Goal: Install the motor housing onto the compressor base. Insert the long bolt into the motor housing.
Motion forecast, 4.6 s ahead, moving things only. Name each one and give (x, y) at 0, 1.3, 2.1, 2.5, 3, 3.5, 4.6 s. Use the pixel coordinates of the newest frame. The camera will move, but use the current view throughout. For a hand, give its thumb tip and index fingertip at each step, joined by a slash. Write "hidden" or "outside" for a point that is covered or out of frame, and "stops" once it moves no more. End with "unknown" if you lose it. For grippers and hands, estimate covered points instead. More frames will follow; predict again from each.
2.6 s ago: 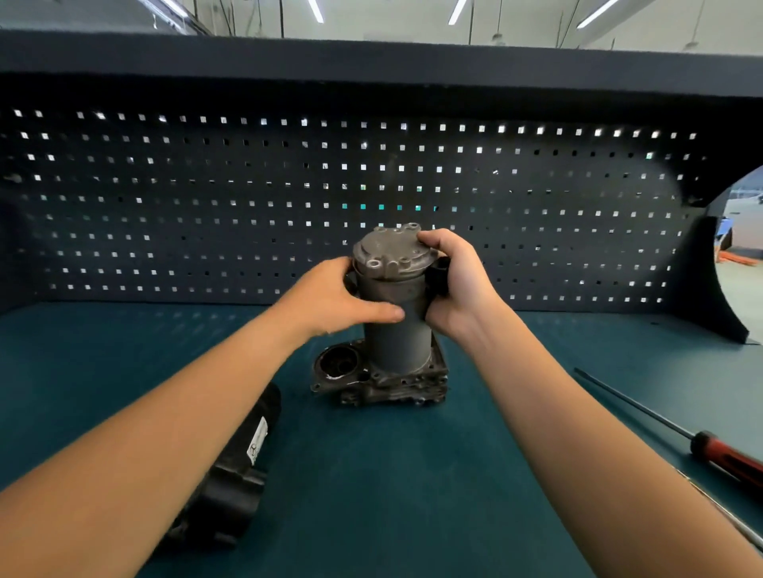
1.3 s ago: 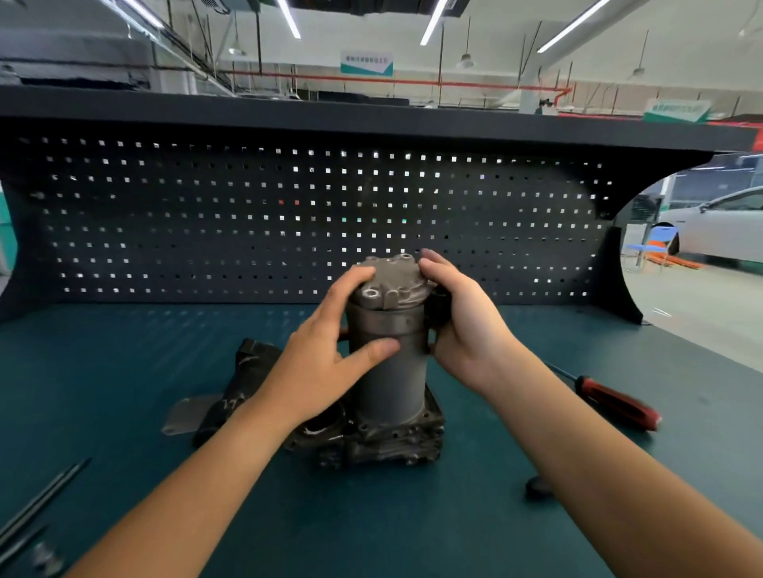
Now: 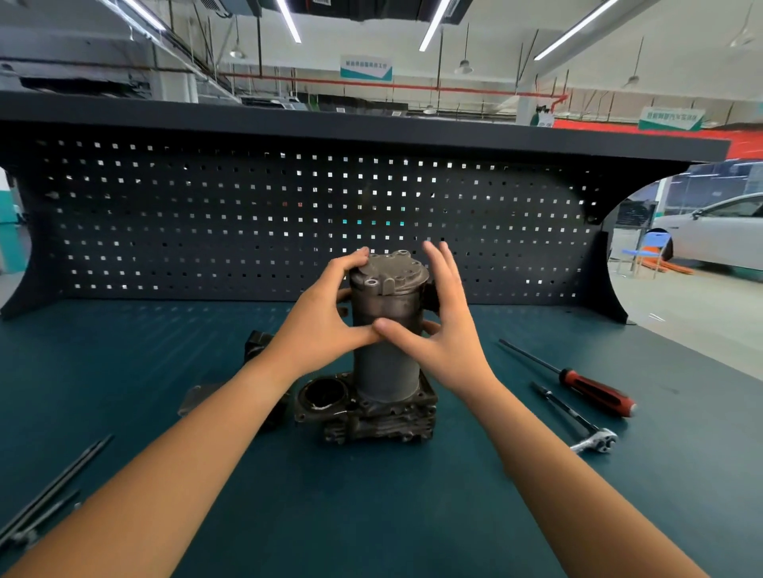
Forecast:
long steel bolt: (45, 491) (45, 491) (17, 518) (6, 482) (92, 315) (338, 164) (360, 183)
left hand: (398, 332)/(381, 253) (390, 334)/(374, 242) outside outside (40, 243)/(63, 226) (289, 48)/(300, 71) (357, 90)/(367, 77)
right hand: (372, 321)/(418, 245) (380, 320)/(394, 269) (384, 313)/(399, 260) (385, 321)/(402, 268) (383, 318)/(396, 265) (382, 315)/(390, 264) (379, 325)/(391, 270)

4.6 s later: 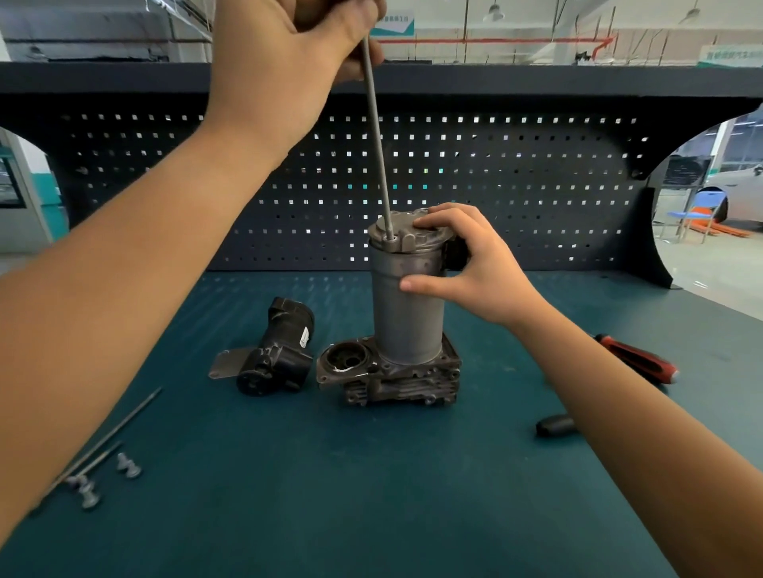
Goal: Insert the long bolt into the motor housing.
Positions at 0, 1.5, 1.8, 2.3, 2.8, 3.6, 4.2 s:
gray cylindrical motor housing: (409, 290) (409, 290) (409, 290) (409, 290) (406, 284) (394, 291) (389, 292)
finned metal compressor base: (396, 378) (396, 378) (396, 378) (396, 378) (415, 385) (414, 395) (386, 396)
long steel bolt: (376, 129) (389, 291) (389, 292) (390, 291) (375, 280) (355, 282) (354, 279)
left hand: (367, 10)/outside (388, 346)/(387, 343) (381, 350)/(386, 349) (386, 349)/(388, 351) (442, 339)/(384, 274) (393, 320)/(328, 227) (347, 223)/(364, 214)
right hand: (399, 285)/(411, 227) (400, 277)/(412, 223) (399, 278)/(413, 224) (400, 277)/(414, 223) (380, 272)/(406, 217) (371, 307)/(404, 270) (382, 310)/(410, 271)

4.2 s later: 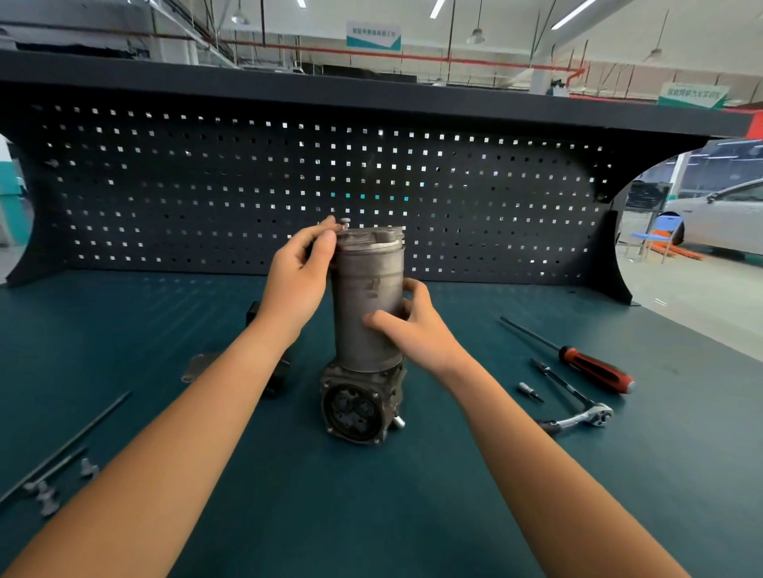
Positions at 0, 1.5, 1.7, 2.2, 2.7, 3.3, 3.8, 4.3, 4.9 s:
long steel bolt: (335, 286) hidden hidden hidden hidden (390, 226) stops
long steel bolt: (66, 446) (66, 446) (66, 446) (66, 446) (55, 433) (217, 153) (348, 151) (362, 160) (357, 312)
left hand: (330, 232)/(347, 224) (375, 263)/(385, 228) (375, 263)/(388, 227) (19, 449)/(29, 443) outside outside/(128, 13) outside/(334, 13) outside/(374, 27) (373, 216)/(387, 229)
right hand: (362, 317)/(390, 281) (353, 314)/(390, 219) (352, 312)/(388, 225) (350, 302)/(397, 222) (348, 312)/(395, 227) (345, 313)/(391, 226) (342, 318)/(416, 217) (342, 318)/(412, 221) (352, 320)/(404, 216)

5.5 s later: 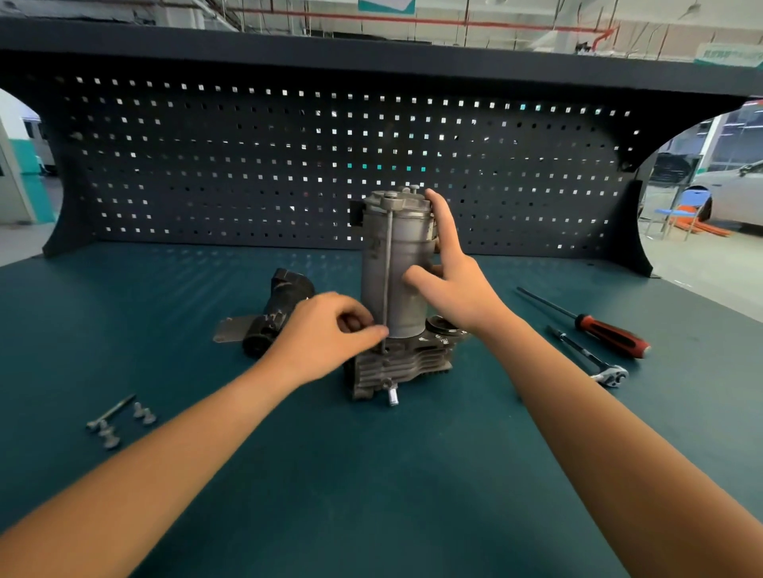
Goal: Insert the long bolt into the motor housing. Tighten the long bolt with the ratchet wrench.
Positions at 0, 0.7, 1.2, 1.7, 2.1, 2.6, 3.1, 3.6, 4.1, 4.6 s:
left hand: (383, 330)/(373, 331) (377, 315)/(375, 312) (374, 315)/(375, 316) (377, 319)/(379, 321) (356, 181)/(377, 153) (371, 196)/(394, 188) (367, 184)/(401, 172) (383, 181)/(415, 168) (381, 164)/(413, 185) (378, 187)/(406, 192)
right hand: (411, 269)/(424, 182) (404, 270)/(424, 180) (402, 269)/(423, 180) (403, 266)/(422, 181) (396, 269)/(424, 175) (395, 273)/(424, 189) (394, 274)/(444, 188) (460, 267)/(485, 218) (607, 356)/(619, 389) (600, 367)/(616, 383)

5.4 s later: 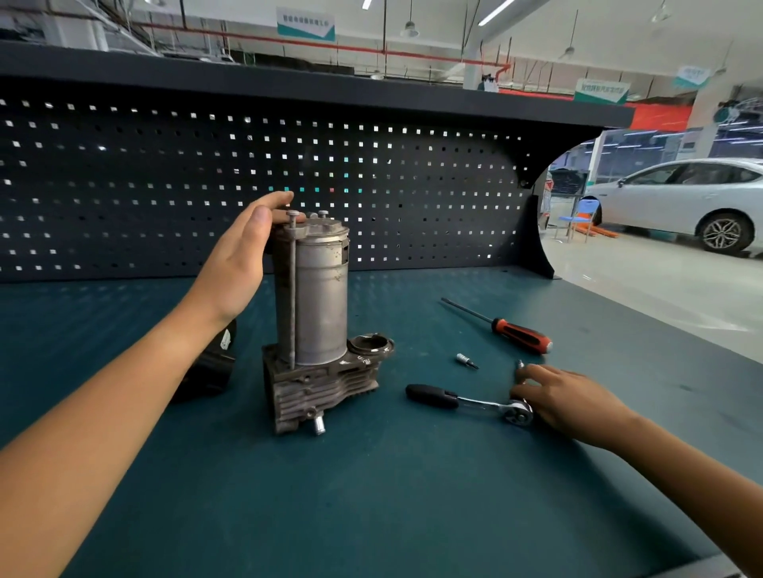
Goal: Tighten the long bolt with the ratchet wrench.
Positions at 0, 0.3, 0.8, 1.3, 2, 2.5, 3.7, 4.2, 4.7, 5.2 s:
black-handled ratchet wrench: (509, 410) (493, 378) (321, 16) (304, 35) (292, 27) (254, 24) hidden hidden hidden (267, 33)
right hand: (516, 395)/(496, 385) (515, 375)/(510, 372) (342, 51)/(321, 79) (324, 69)/(308, 100) (313, 68)/(296, 106) (275, 106)/(290, 154) unknown

